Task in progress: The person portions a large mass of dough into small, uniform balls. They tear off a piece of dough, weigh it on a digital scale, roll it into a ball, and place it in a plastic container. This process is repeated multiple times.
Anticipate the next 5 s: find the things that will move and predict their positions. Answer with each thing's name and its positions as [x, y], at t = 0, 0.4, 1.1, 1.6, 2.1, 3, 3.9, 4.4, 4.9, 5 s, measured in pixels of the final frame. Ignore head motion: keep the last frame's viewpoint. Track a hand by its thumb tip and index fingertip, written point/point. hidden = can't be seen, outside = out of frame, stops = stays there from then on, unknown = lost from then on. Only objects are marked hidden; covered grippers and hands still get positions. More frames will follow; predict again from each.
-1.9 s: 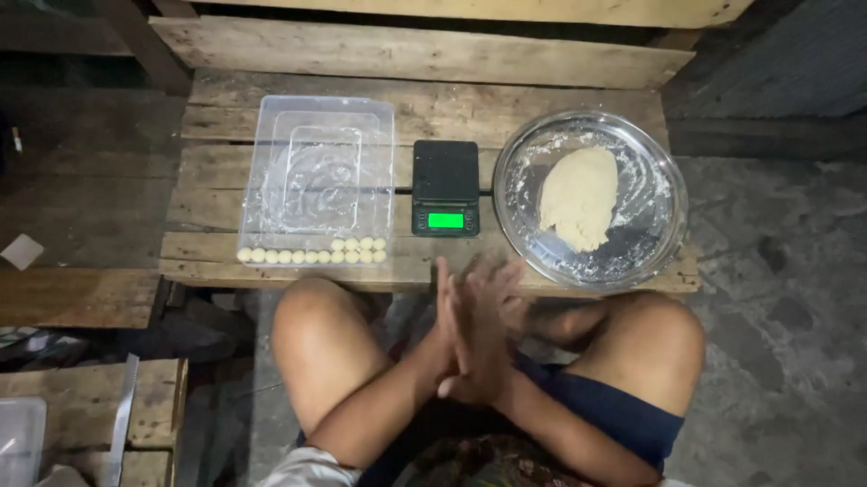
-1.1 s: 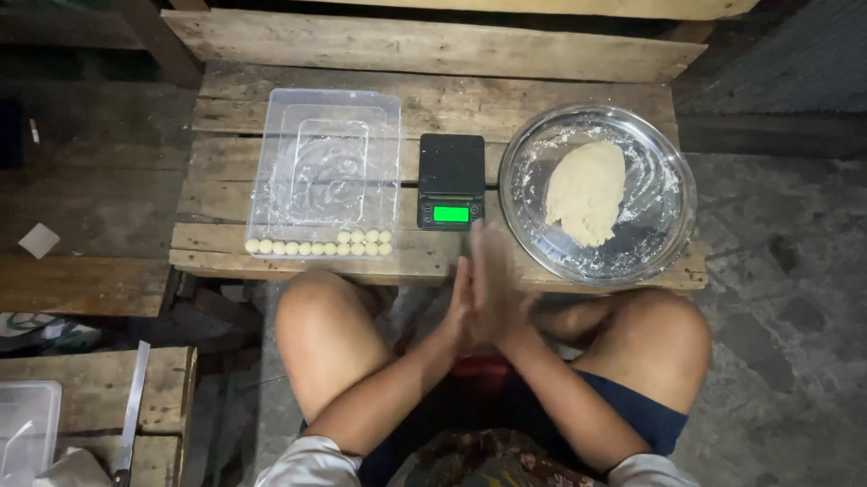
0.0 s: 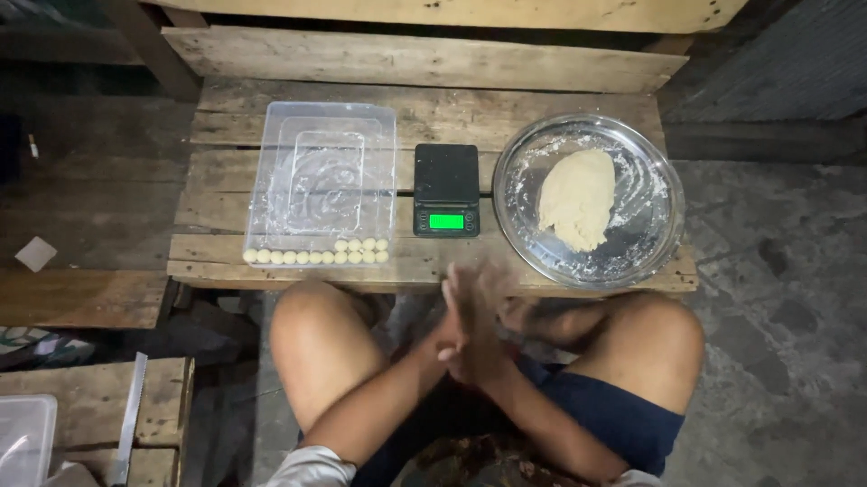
left hand: [432, 278]/[476, 244] [461, 256]/[505, 253] [487, 284]/[521, 287] [492, 304]/[508, 274] [490, 331]/[497, 290] [475, 322]/[497, 273] [478, 344]/[502, 300] [511, 320]/[524, 296] [481, 267]/[507, 270] [465, 261]/[498, 262]
right hand: [445, 351]/[452, 280] [458, 357]/[456, 297] [455, 371]/[452, 316] [466, 341]/[475, 300] [488, 365]/[507, 301] [467, 341]/[493, 268] [483, 332]/[517, 267] [495, 334]/[527, 264] [489, 319]/[517, 262] [482, 334]/[501, 276]

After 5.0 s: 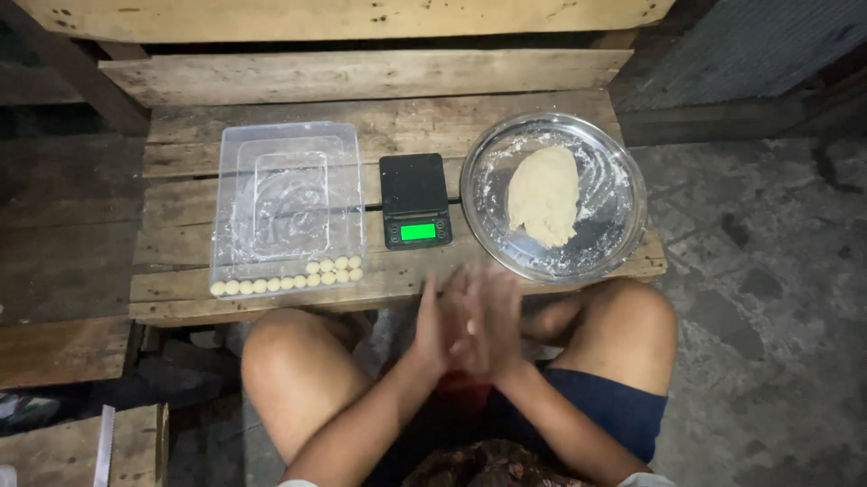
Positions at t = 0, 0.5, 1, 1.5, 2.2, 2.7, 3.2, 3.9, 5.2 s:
small dough ball: [471, 326] [458, 306] [447, 290] [266, 244] [285, 260] hidden hidden hidden [299, 273]
left hand: [441, 270]/[474, 267] [462, 280]/[489, 279] [448, 279]/[460, 275] [258, 230]/[275, 232] [294, 263]/[288, 264] [299, 267]/[298, 274] [294, 278]/[302, 273] [301, 279]/[297, 267] [490, 311]/[506, 277]
right hand: [464, 343]/[477, 283] [437, 395]/[442, 328] [534, 301]/[554, 259] [581, 284]/[585, 268] [558, 285]/[559, 273] [554, 287]/[554, 275] [551, 287]/[550, 275] [554, 285]/[556, 271] [514, 221]/[515, 218]

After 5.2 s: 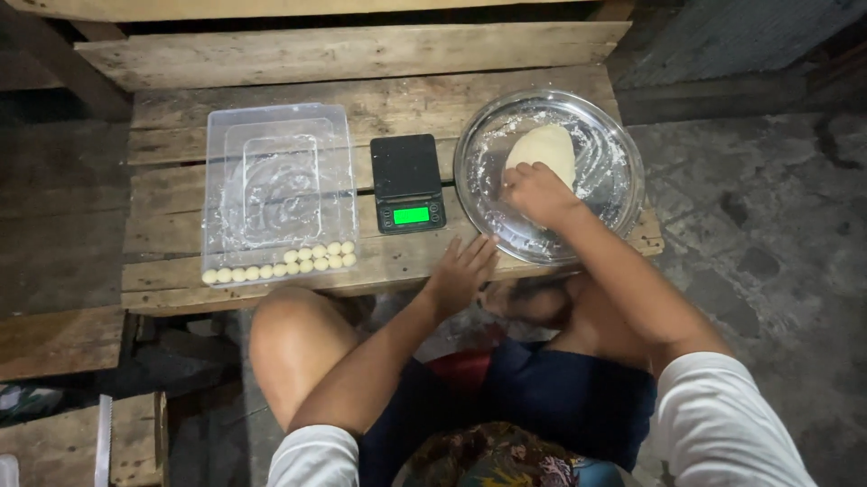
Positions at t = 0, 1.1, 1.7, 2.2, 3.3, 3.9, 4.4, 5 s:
small torn dough piece: hidden hidden hidden [559, 223] [491, 253] [444, 207] [412, 165] [410, 163]
left hand: [484, 289]/[499, 255] [482, 295]/[509, 255] [483, 294]/[510, 254] [486, 295]/[511, 254] [495, 259]/[488, 258] [444, 218]/[442, 213] [408, 186]/[399, 149] [354, 162]/[355, 160]
right hand: [507, 198]/[508, 195] [514, 215]/[514, 213] [507, 241]/[503, 239] [549, 227]/[595, 196] [500, 263]/[523, 238] [512, 254]/[532, 234] [514, 256]/[530, 238] [493, 262]/[503, 254]

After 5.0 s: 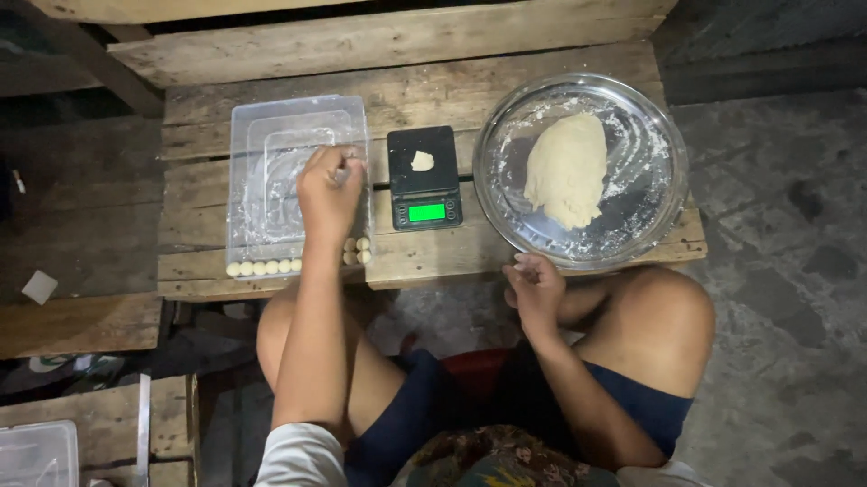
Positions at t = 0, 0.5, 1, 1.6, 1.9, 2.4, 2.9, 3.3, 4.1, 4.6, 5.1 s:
small torn dough piece: [423, 161] [423, 161] [422, 157] [473, 181] [503, 233] [497, 249] [467, 224] [419, 180] [469, 230] [457, 231] [448, 227]
left hand: [357, 165]/[358, 162] [394, 171]/[389, 167] [433, 180]/[426, 159] [461, 180]/[465, 178] [491, 228]/[497, 224] [505, 268]/[501, 249] [470, 225]/[471, 219] [426, 183]/[414, 174] [468, 237]/[462, 201] [469, 255]/[461, 210] [463, 238]/[460, 213]
right hand: [509, 264]/[520, 256] [499, 265]/[506, 259] [508, 269]/[509, 253] [510, 254]/[520, 231] [504, 248]/[511, 234] [504, 266]/[511, 256] [558, 252]/[554, 253] [544, 210]/[565, 180] [489, 235]/[484, 220] [477, 235]/[474, 241] [459, 241]/[460, 234]

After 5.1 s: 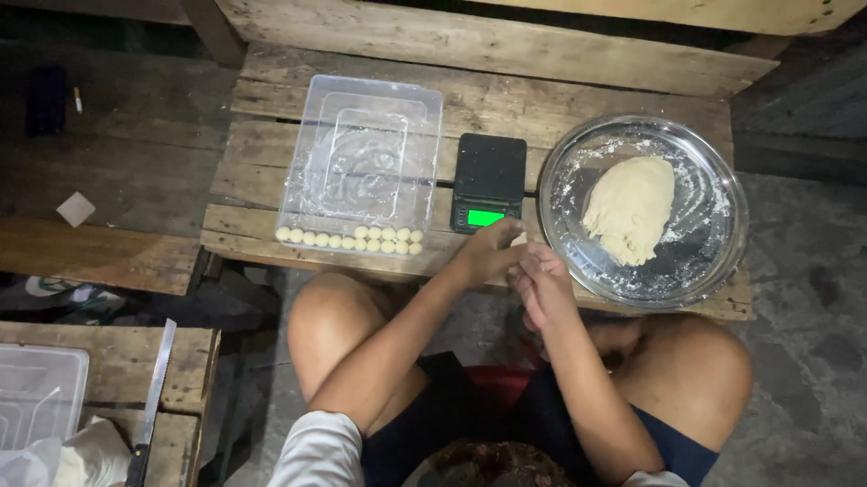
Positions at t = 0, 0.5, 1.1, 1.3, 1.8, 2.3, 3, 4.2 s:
small torn dough piece: [519, 239] [511, 182] [488, 179] stops
left hand: [535, 254]/[531, 228] [445, 182]/[451, 173] [427, 175]/[433, 167] stops
right hand: [521, 255]/[524, 249] [515, 190]/[517, 180] [485, 175]/[494, 163] [504, 172]/[508, 163] [595, 244]/[602, 250] [609, 246]/[613, 241] [590, 240]/[588, 232] [513, 176]/[506, 176]

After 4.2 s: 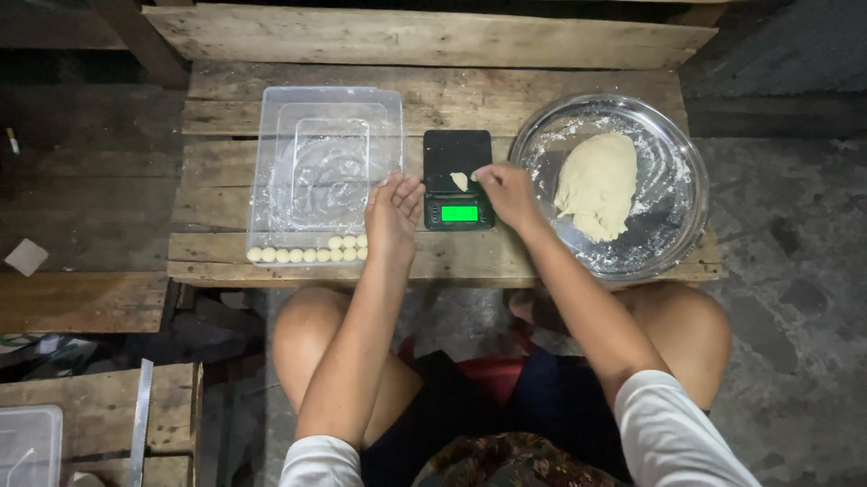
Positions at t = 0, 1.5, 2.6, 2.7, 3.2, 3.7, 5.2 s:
right hand: [483, 171]/[476, 172] [561, 217]/[555, 202] [575, 198]/[574, 198] [569, 191]/[563, 189] [512, 185]/[504, 185] [466, 183]/[464, 178] [519, 212]/[536, 209]

